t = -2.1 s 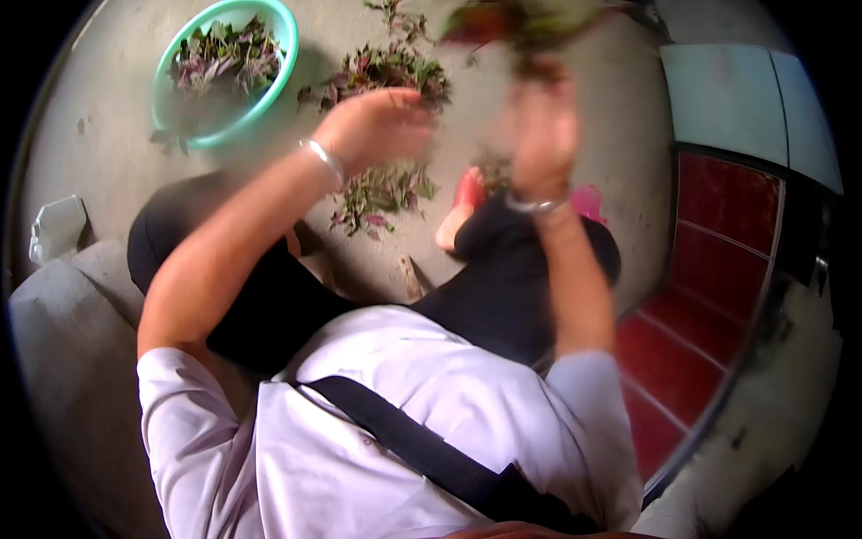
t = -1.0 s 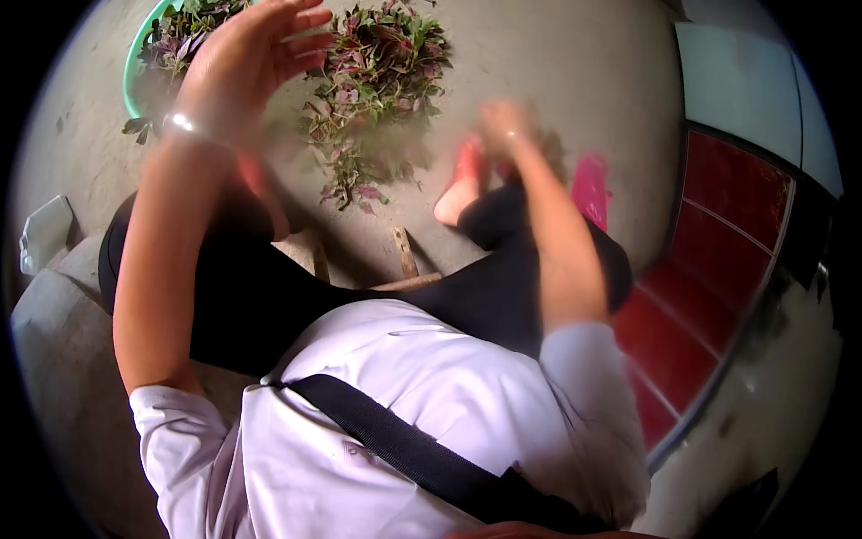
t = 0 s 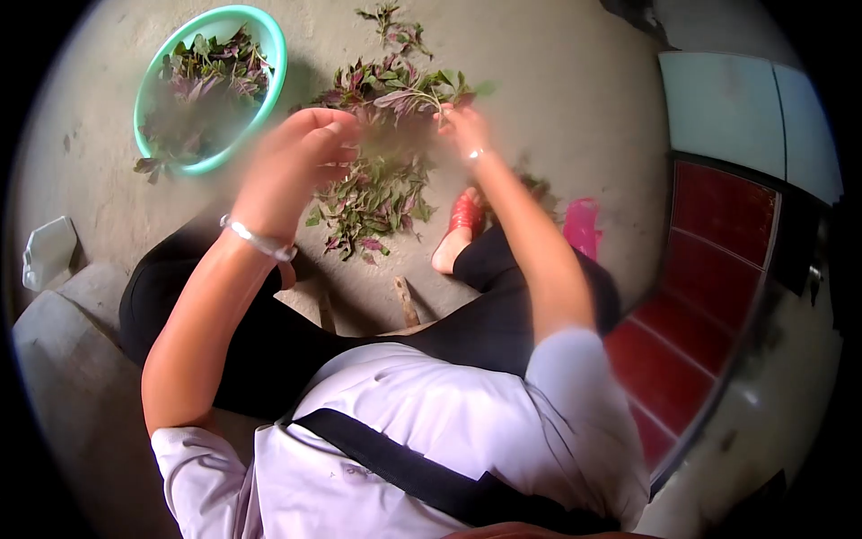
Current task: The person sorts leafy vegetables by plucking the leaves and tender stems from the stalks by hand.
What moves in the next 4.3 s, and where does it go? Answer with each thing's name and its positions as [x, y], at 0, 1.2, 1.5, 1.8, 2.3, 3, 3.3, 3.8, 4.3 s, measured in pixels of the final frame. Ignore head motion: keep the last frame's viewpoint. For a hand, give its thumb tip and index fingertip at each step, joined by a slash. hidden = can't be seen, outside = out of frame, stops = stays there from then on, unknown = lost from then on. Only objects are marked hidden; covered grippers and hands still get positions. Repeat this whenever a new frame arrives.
purple-green amaranth stalk: [428, 97] [427, 114] [417, 119] [419, 138] [409, 133] [390, 99] [395, 98] [361, 111] [414, 132]
left hand: [332, 125]/[352, 124] [401, 120]/[397, 124] [433, 172]/[448, 157] [429, 176]/[438, 174] [382, 139]/[375, 163] [428, 152]/[443, 130] [424, 149]/[430, 147] [356, 122]/[366, 132] [438, 183]/[446, 186]
right hand: [447, 108]/[442, 110] [468, 163]/[456, 162] [437, 221]/[427, 225] [435, 236]/[424, 245] [469, 187]/[455, 189] [463, 181]/[447, 178] [457, 188]/[442, 188] [527, 151]/[495, 147] [491, 149]/[477, 142]

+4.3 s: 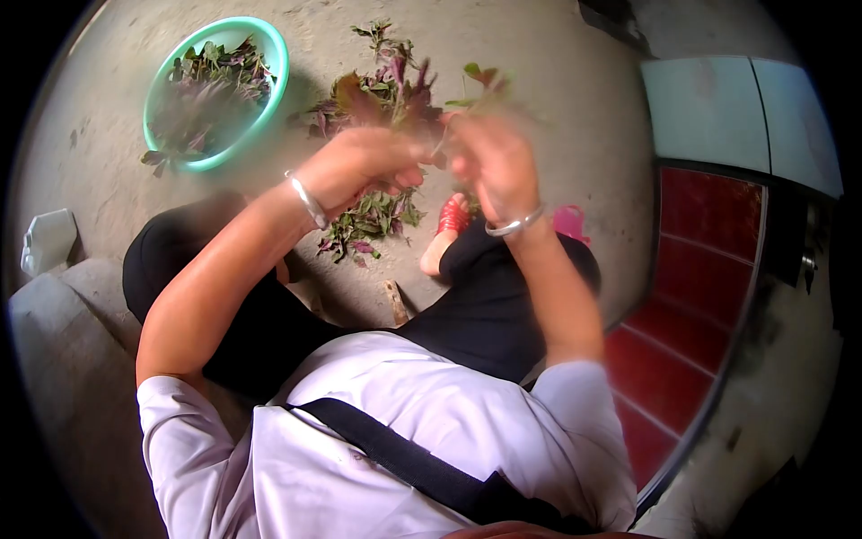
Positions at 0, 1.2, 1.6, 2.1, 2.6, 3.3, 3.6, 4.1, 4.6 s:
purple-green amaranth stalk: [397, 110] [374, 100] [385, 95] [393, 82] [402, 109] [413, 94] [396, 114] [442, 87] [414, 100]
left hand: [418, 151]/[425, 158] [383, 133]/[383, 143] [377, 148]/[387, 141] [383, 125]/[402, 112] [378, 119]/[390, 106] [374, 103]/[388, 99] [368, 106]/[373, 99] [355, 169]/[350, 151] [390, 106]/[401, 90]
right hand: [462, 121]/[451, 118] [525, 111]/[509, 108] [533, 199]/[538, 196] [415, 150]/[400, 151] [427, 157]/[418, 140] [437, 137]/[421, 140] [446, 136]/[427, 147] [497, 122]/[473, 134] [471, 130]/[451, 145]

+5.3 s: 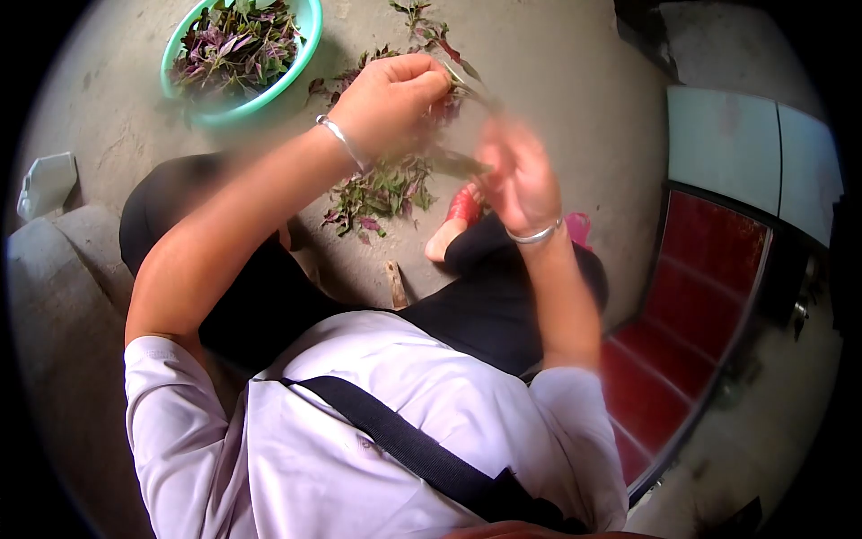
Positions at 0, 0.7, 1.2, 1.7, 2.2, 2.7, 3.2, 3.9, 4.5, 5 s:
purple-green amaranth stalk: [469, 86] [496, 68] [467, 121] hidden hidden hidden hidden hidden hidden hidden
green leafy stalk: hidden hidden hidden hidden hidden [428, 74] [438, 47] [432, 49] [498, 84] [489, 106]
left hand: [446, 82]/[452, 98] [394, 30]/[404, 39] [455, 124]/[463, 127] [367, 55]/[372, 52] [350, 30]/[368, 29] [357, 40]/[372, 42] [435, 117]/[436, 114] [443, 117]/[439, 121] [439, 115]/[447, 129] [428, 129]/[431, 108]
right hand: [515, 114]/[492, 129] [537, 110]/[516, 118] [435, 142]/[438, 141] [542, 184]/[544, 189] [440, 120]/[438, 121] [433, 89]/[432, 93] [457, 86]/[455, 92] [472, 124]/[467, 130] [475, 120]/[478, 117] [492, 134]/[492, 119]

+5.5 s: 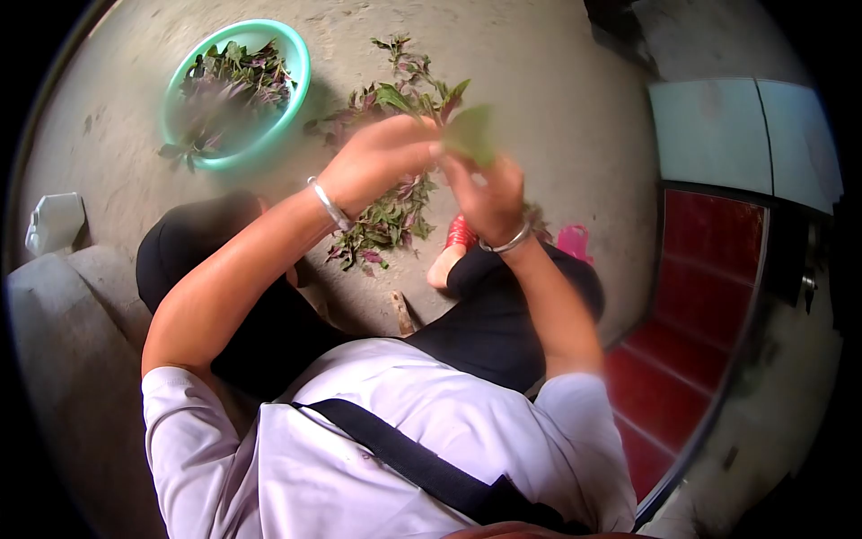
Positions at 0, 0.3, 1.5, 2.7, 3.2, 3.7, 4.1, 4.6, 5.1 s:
green leafy stalk: [447, 121] [431, 109] [427, 113] hidden hidden hidden hidden hidden hidden
branched amaranth stalk: hidden hidden hidden hidden [397, 123] [430, 117] [449, 91] [405, 87] [409, 85]
left hand: [433, 147]/[441, 139] [420, 131]/[428, 137] [431, 151]/[428, 158] [376, 268]/[382, 248] [368, 239]/[376, 217] [372, 241]/[375, 223] [422, 169]/[416, 156] [413, 109]/[418, 111] [422, 116]/[429, 124]
right hand: [447, 162]/[450, 147] [439, 162]/[445, 152] [456, 156]/[456, 152] [482, 183]/[481, 181] [392, 136]/[401, 145] [428, 130]/[424, 140] [456, 125]/[450, 129] [469, 133]/[452, 128] [473, 140]/[458, 125]

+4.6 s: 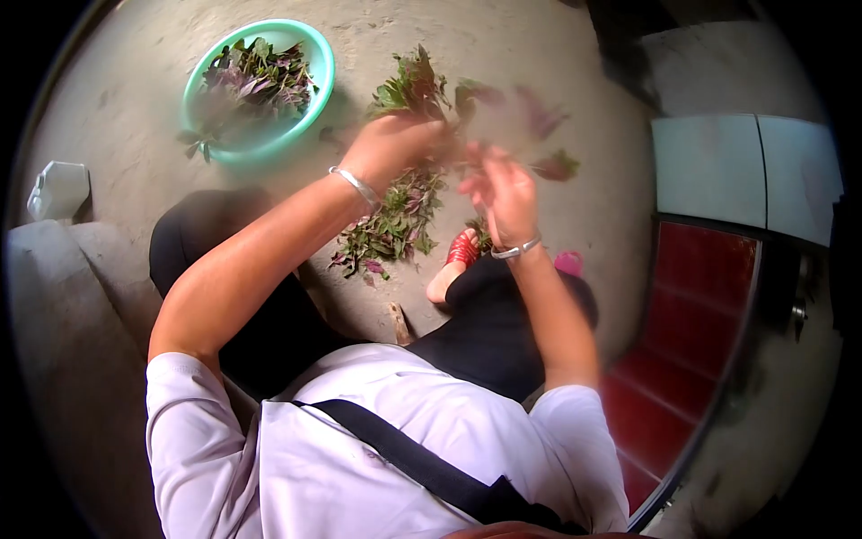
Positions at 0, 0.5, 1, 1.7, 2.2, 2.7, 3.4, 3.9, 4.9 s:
branched amaranth stalk: [438, 105] [441, 104] [412, 83] [462, 105] [465, 106] [519, 108] [439, 108] [480, 140] [509, 139]
left hand: [445, 126]/[447, 128] [452, 133]/[455, 142] [436, 104]/[440, 112] [445, 130]/[451, 136] [443, 130]/[449, 140] [417, 106]/[422, 119] [452, 129]/[460, 143] [465, 177]/[458, 197] [450, 176]/[447, 186]
right hand: [491, 154]/[474, 147] [493, 160]/[480, 146] [526, 158]/[521, 153] [474, 161]/[458, 158] [472, 157]/[457, 163] [519, 148]/[499, 149] [501, 149]/[487, 144] [487, 150]/[476, 143] [512, 160]/[507, 146]

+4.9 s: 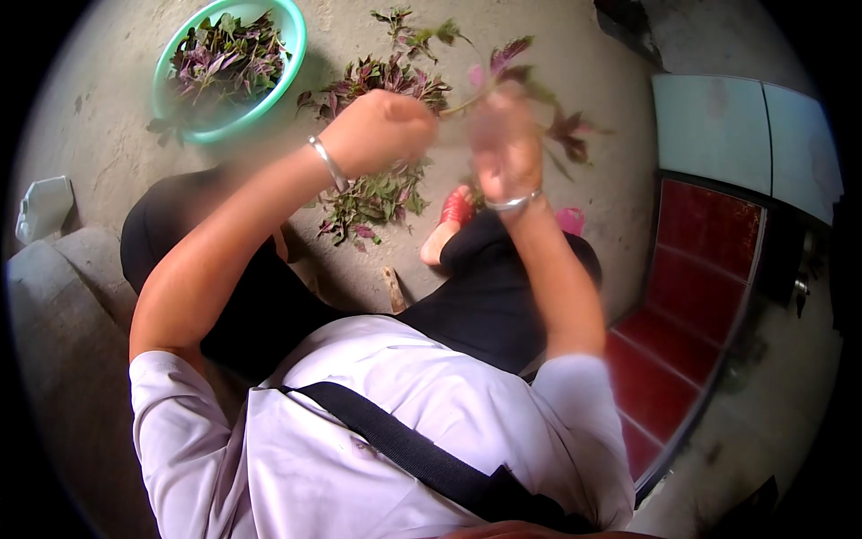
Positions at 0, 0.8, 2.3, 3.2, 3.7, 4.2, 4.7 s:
branched amaranth stalk: [496, 88] [495, 135] [509, 149] [526, 150] [513, 68] [504, 67] [504, 71]
left hand: [429, 132]/[426, 144] [440, 125]/[446, 112] [434, 101]/[428, 100] [452, 134]/[448, 133] [431, 118]/[431, 114] [406, 102]/[405, 97] [416, 97]/[416, 104]
right hand: [501, 111]/[494, 95] [457, 122]/[465, 115] [454, 128]/[456, 145] [483, 131]/[473, 118] [492, 108]/[469, 106] [486, 108]/[465, 109] [487, 113]/[469, 113]

